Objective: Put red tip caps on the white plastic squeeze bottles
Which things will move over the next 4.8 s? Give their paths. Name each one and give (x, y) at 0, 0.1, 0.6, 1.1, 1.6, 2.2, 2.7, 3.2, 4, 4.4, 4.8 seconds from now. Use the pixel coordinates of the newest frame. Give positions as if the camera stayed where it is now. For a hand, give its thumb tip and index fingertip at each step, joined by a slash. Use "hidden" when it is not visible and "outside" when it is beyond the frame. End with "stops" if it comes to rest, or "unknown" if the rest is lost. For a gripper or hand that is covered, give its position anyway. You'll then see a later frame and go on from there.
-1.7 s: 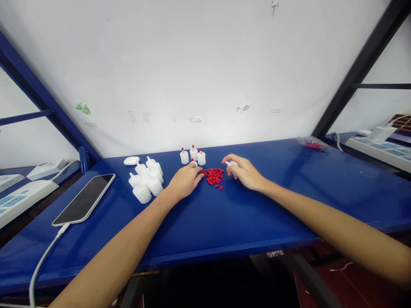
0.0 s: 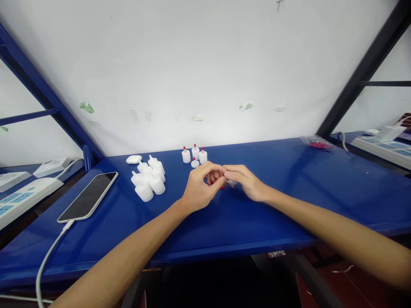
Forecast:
white squeeze bottle: (231, 180) (233, 181) (239, 180) (239, 168) (235, 172) (234, 172) (234, 169) (232, 166) (231, 172) stops
red tip cap: hidden hidden hidden hidden hidden hidden hidden (211, 168) (220, 172) (220, 172) (222, 174)
left hand: (226, 176)/(225, 175) (225, 179)/(226, 176) (239, 201)/(242, 177) (200, 165)/(198, 147) (203, 170)/(200, 154) (206, 176)/(211, 172) (204, 176)/(207, 176) (208, 171)/(211, 170) (218, 172)/(222, 171) (220, 174)/(222, 171) (222, 176)/(223, 172)
right hand: (224, 172)/(228, 183) (225, 170)/(228, 183) (228, 169)/(228, 171) (232, 156)/(231, 161) (228, 161)/(227, 166) (228, 162)/(226, 167) (231, 164)/(226, 166) (228, 166)/(223, 168) (224, 175)/(221, 174) (226, 175)/(224, 177) (225, 177)/(225, 180)

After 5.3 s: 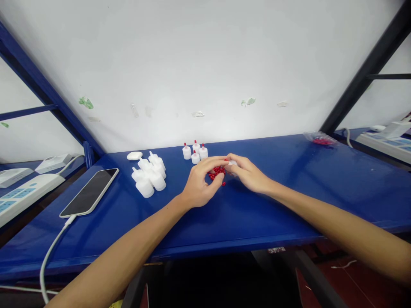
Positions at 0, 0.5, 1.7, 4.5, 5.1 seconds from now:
white squeeze bottle: hidden hidden hidden (190, 187) (241, 154)
red tip cap: (227, 161) (236, 158) hidden hidden hidden
left hand: (223, 175)/(231, 165) (236, 194)/(245, 165) (199, 159)/(197, 145) unknown
right hand: (227, 167)/(225, 169) (237, 151)/(230, 164) (226, 168)/(222, 158) (181, 197)/(183, 188) (235, 142)/(232, 150)

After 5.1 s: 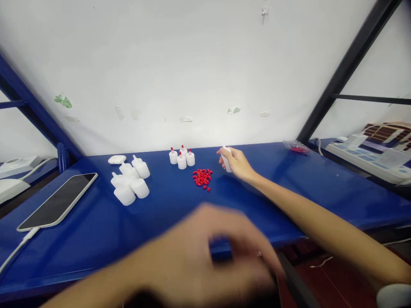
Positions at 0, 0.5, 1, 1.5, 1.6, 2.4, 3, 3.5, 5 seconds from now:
left hand: (250, 227)/(261, 234) (198, 186)/(201, 183) (199, 186)/(199, 186) (198, 190)/(197, 187) (198, 193)/(196, 189) (198, 186)/(196, 188) (199, 184)/(198, 185) (201, 185)/(199, 186) (227, 188)/(223, 194)
right hand: (221, 149)/(219, 155) (215, 163)/(219, 165) (216, 165)/(219, 164) (212, 164)/(220, 166) (212, 163)/(219, 166) (214, 166)/(220, 168) (216, 165)/(221, 166) (213, 168)/(220, 169) (217, 157)/(221, 160)

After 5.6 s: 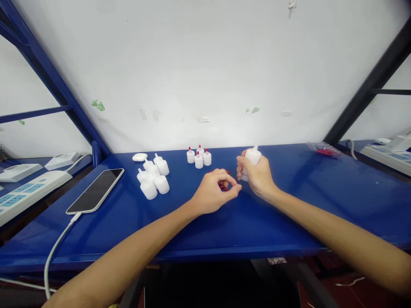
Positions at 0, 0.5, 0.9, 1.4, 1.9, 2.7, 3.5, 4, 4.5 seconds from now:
white squeeze bottle: (252, 157) (232, 173) (231, 176) (231, 176) (231, 176) (230, 176) (236, 183) (241, 185) (244, 183)
red tip cap: hidden hidden (223, 165) (223, 165) (223, 164) (225, 167) (236, 167) (236, 165) hidden
left hand: (240, 185)/(235, 189) (218, 163)/(218, 172) (223, 163)/(223, 167) (224, 164)/(223, 167) (223, 163)/(223, 166) (222, 167)/(224, 165) (231, 174)/(236, 168) (233, 189)/(248, 179) (236, 196)/(250, 173)
right hand: (235, 160)/(240, 161) (225, 180)/(229, 181) (224, 182)/(225, 185) (225, 184)/(223, 187) (223, 183)/(221, 184) (222, 184)/(221, 182) (235, 162)/(229, 187) (235, 162)/(234, 188) (237, 162)/(239, 186)

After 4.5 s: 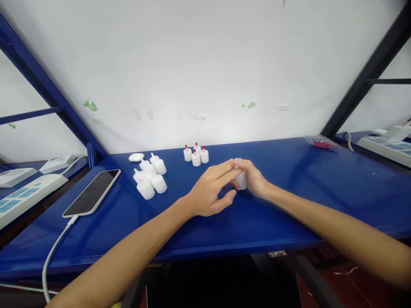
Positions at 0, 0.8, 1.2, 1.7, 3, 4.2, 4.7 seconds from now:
white squeeze bottle: (241, 179) hidden hidden (199, 166) hidden hidden (199, 164)
white squeeze bottle: hidden (235, 166) (243, 159) (239, 162) (229, 173) stops
left hand: (233, 193)/(247, 169) (205, 174)/(206, 166) (206, 173)/(209, 165) (198, 169)/(204, 163) (205, 175)/(206, 175) (213, 172)/(213, 170) (216, 176)/(216, 174)
right hand: (233, 159)/(236, 183) (225, 161)/(229, 163) (234, 162)/(236, 160) (233, 168)/(234, 167) (226, 179)/(224, 175) stops

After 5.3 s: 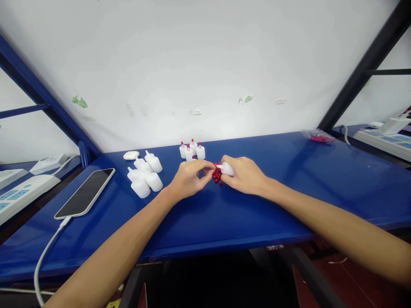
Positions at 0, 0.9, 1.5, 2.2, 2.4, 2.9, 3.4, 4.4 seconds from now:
white squeeze bottle: (227, 169) (229, 177) (235, 169) (235, 167) (234, 168) (237, 168) (236, 166) (227, 174)
red tip cap: (215, 167) (219, 168) (232, 157) hidden hidden hidden hidden hidden
left hand: (213, 171)/(214, 171) (223, 171)/(221, 177) (229, 188)/(240, 169) (195, 163)/(196, 153) (198, 166)/(200, 156) (201, 171)/(199, 159) (205, 173)/(202, 176) (218, 160)/(217, 168)
right hand: (222, 175)/(223, 170) (219, 167)/(229, 181) (229, 150)/(233, 176) (229, 147)/(229, 169) (227, 149)/(229, 170) (229, 154)/(230, 170) (232, 158)/(229, 167) (225, 163)/(227, 179)

